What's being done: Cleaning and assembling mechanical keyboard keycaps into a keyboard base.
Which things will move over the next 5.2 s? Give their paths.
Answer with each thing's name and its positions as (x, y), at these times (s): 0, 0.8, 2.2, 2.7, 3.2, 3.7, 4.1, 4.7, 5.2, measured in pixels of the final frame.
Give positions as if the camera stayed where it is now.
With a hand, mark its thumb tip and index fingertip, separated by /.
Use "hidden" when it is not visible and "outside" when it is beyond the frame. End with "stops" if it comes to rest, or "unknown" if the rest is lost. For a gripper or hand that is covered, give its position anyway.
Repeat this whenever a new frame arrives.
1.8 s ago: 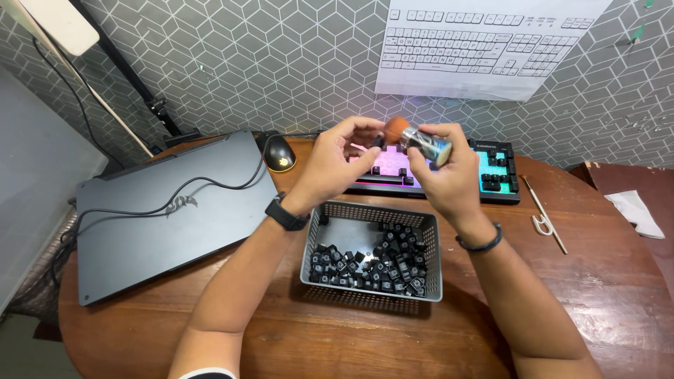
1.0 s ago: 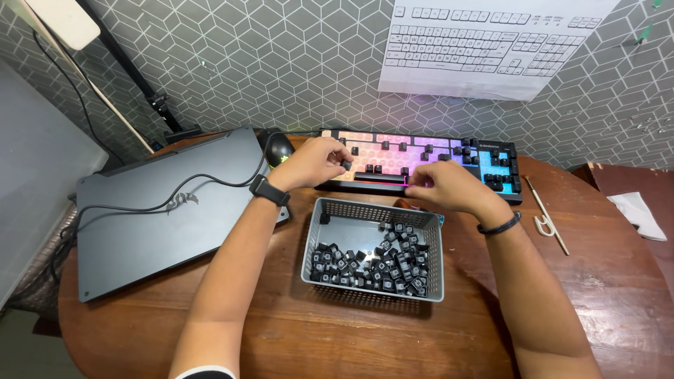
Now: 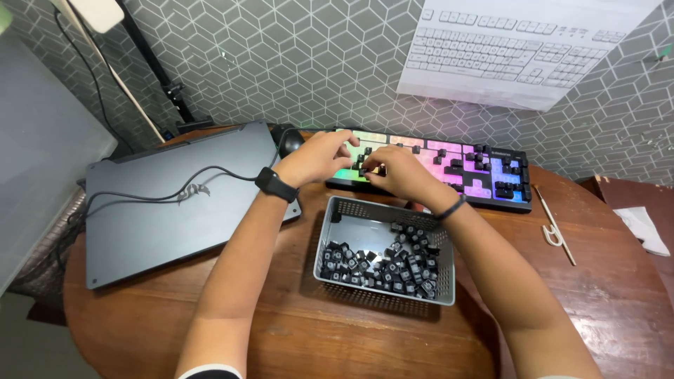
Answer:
black keycap: hidden hidden hidden hidden hidden hidden hidden (363, 236) (424, 172)
left hand: (354, 163)/(358, 146) (333, 161)/(333, 143) (331, 159)/(335, 147) (355, 174)/(355, 165) (356, 176)/(353, 167) (348, 165)/(350, 159) (351, 149)/(347, 142) (364, 155)/(359, 143) (418, 185)/(429, 151)
right hand: (367, 176)/(369, 169) (361, 176)/(363, 170) (365, 170)/(364, 168) (364, 173)/(365, 166) (366, 178)/(369, 168) (365, 178)/(366, 165) (370, 277)/(361, 253) (372, 249)/(358, 239) (434, 171)/(439, 153)

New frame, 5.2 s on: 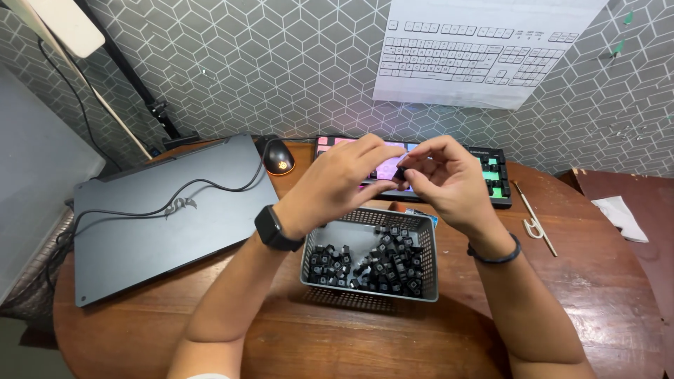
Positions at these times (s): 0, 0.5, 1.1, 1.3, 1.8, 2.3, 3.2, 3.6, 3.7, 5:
orange-bristled brush with blue and silver handle: (414, 212) (414, 212) (414, 212) (414, 212) (415, 215) (451, 154) (457, 160) (455, 151) (456, 149) (457, 155)
black keycap: (400, 174) (414, 183) (398, 169) (394, 164) (383, 159) (384, 142) (405, 162) (406, 159) (406, 156) (403, 152)
left hand: (393, 187)/(400, 154) (417, 199)/(409, 174) (395, 182)/(406, 159) (391, 176)/(404, 153) (385, 165)/(397, 155) (390, 151)/(399, 133) (404, 169)/(410, 152) (406, 168)/(407, 153) (405, 164)/(411, 147) (393, 152)/(390, 130)
right hand: (410, 172)/(413, 155) (437, 160)/(433, 143) (407, 225)/(412, 213) (413, 202)/(419, 199) (417, 221)/(418, 215) (440, 163)/(446, 140) (464, 159)/(464, 147) (449, 151)/(457, 135) (449, 150)/(456, 135) (457, 159)/(458, 140)

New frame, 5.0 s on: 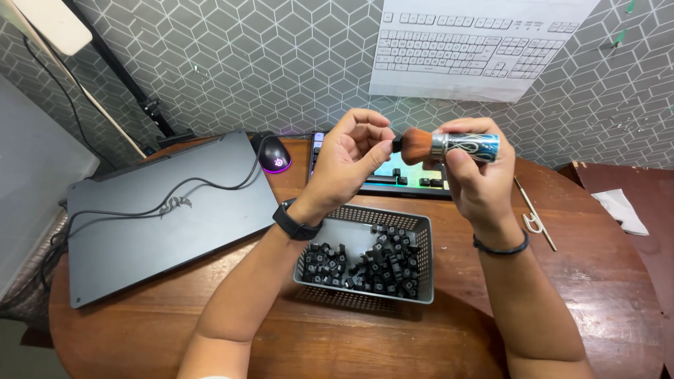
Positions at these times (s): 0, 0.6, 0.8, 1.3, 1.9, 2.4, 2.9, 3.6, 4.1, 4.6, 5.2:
orange-bristled brush with blue and silver handle: (450, 146) (440, 168) (449, 156) (421, 168) (437, 152) (436, 155) (417, 154) (439, 145) (378, 206) (349, 232) (353, 232)
black keycap: (397, 144) (400, 156) (399, 157) (398, 144) (390, 148) hidden hidden (392, 153) (387, 142) (375, 133) (397, 157)
left hand: (387, 145)/(384, 123) (391, 159)/(394, 134) (393, 158)/(394, 135) (390, 148)/(399, 133) (396, 154)/(406, 139) (396, 158)/(404, 137) (393, 150)/(400, 130) (397, 162)/(392, 144) (391, 153)/(392, 137) (375, 141)/(381, 119) (388, 164)/(395, 114)
right hand: (453, 151)/(453, 131) (446, 169)/(445, 149) (441, 172)/(439, 152) (412, 177)/(419, 156) (428, 155)/(442, 137) (430, 160)/(437, 143) (404, 160)/(423, 138) (444, 144)/(440, 131) (385, 210)/(378, 189) (349, 236)/(347, 222) (412, 165)/(410, 150)

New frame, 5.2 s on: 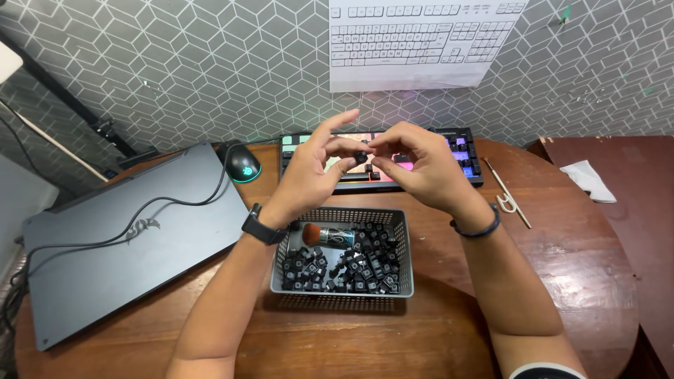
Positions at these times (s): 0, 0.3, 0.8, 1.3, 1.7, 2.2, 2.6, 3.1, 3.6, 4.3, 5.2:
orange-bristled brush with blue and silver handle: (329, 236) (329, 236) (329, 236) (329, 236) (329, 236) (329, 236) (329, 236) (329, 236) (329, 236) (329, 236) (362, 190)
black keycap: (361, 156) (366, 160) (404, 149) (472, 163) (470, 165) (469, 166) (468, 166) (468, 160) (470, 160) (468, 163) hidden
left hand: (354, 163)/(354, 112) (357, 164)/(364, 117) (363, 167)/(369, 122) (358, 175)/(366, 147) (360, 179)/(365, 152) (358, 181)/(362, 156) (360, 183)/(362, 158) (361, 185)/(366, 159) (359, 182)/(364, 156) (331, 215)/(316, 201) (330, 223)/(332, 220)
right hand: (376, 161)/(373, 147) (375, 167)/(370, 151) (404, 154)/(405, 136) (471, 171)/(470, 158) (472, 173)/(470, 162) (476, 171)/(468, 163) (475, 167)/(466, 162) (468, 171)/(469, 159) (467, 165)/(470, 156) (350, 231)/(354, 215) (373, 198)/(372, 177)

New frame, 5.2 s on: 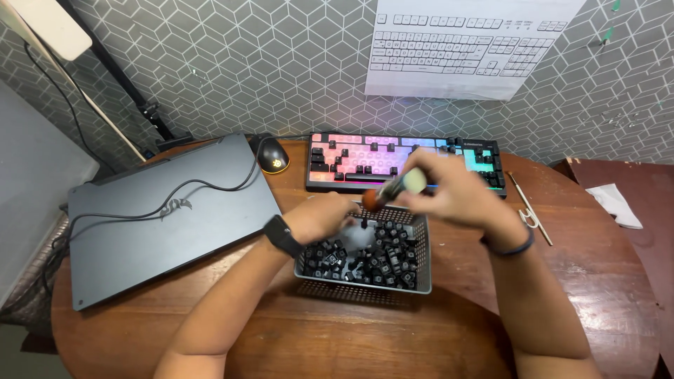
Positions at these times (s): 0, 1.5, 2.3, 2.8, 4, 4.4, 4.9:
orange-bristled brush with blue and silver handle: (393, 189) (408, 156) (507, 146) (486, 157) (466, 157) (450, 157) (452, 152)
black keycap: hidden hidden (408, 171) (413, 175) (407, 174) (401, 165) (398, 160)
left hand: (353, 220)/(354, 217) (363, 240)/(378, 231) (404, 181)/(411, 160) (405, 185)/(407, 147) (405, 186)/(411, 163) (399, 178)/(401, 156) (396, 171)/(397, 148)
right hand: (403, 198)/(404, 178) (423, 158)/(426, 145) (539, 142)/(511, 135) (499, 158)/(497, 137) (478, 159)/(473, 142) (471, 157)/(454, 139) (457, 161)/(460, 138)

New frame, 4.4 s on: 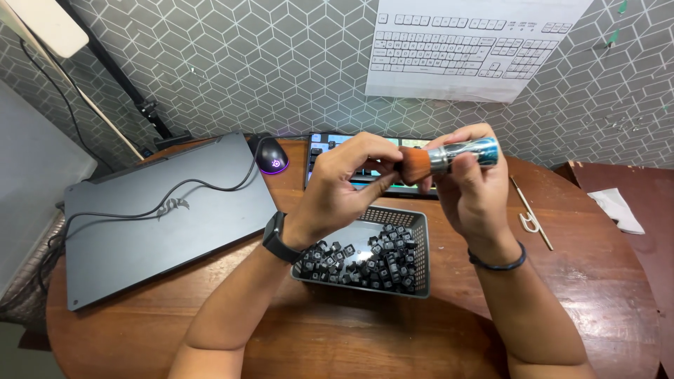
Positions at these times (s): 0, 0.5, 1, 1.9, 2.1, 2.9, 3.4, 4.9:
orange-bristled brush with blue and silver handle: (449, 159) (451, 154) (442, 156) (444, 159) (446, 156) (445, 162) (449, 154) (386, 200)
black keycap: (399, 166) (396, 162) (398, 164) (388, 163) (389, 159) (387, 168) (386, 169) (369, 145)
left hand: (398, 179)/(399, 157) (394, 173)/(395, 150) (398, 177)/(403, 152) (387, 174)/(388, 152) (384, 168)/(388, 148) (397, 184)/(390, 159) (397, 185)/(386, 161) (368, 154)/(367, 137)
right hand: (470, 159)/(454, 141) (456, 163)/(460, 140) (460, 157)/(450, 139) (458, 162)/(447, 139) (449, 163)/(446, 140) (452, 171)/(449, 148) (463, 154)/(448, 137) (385, 202)/(386, 190)

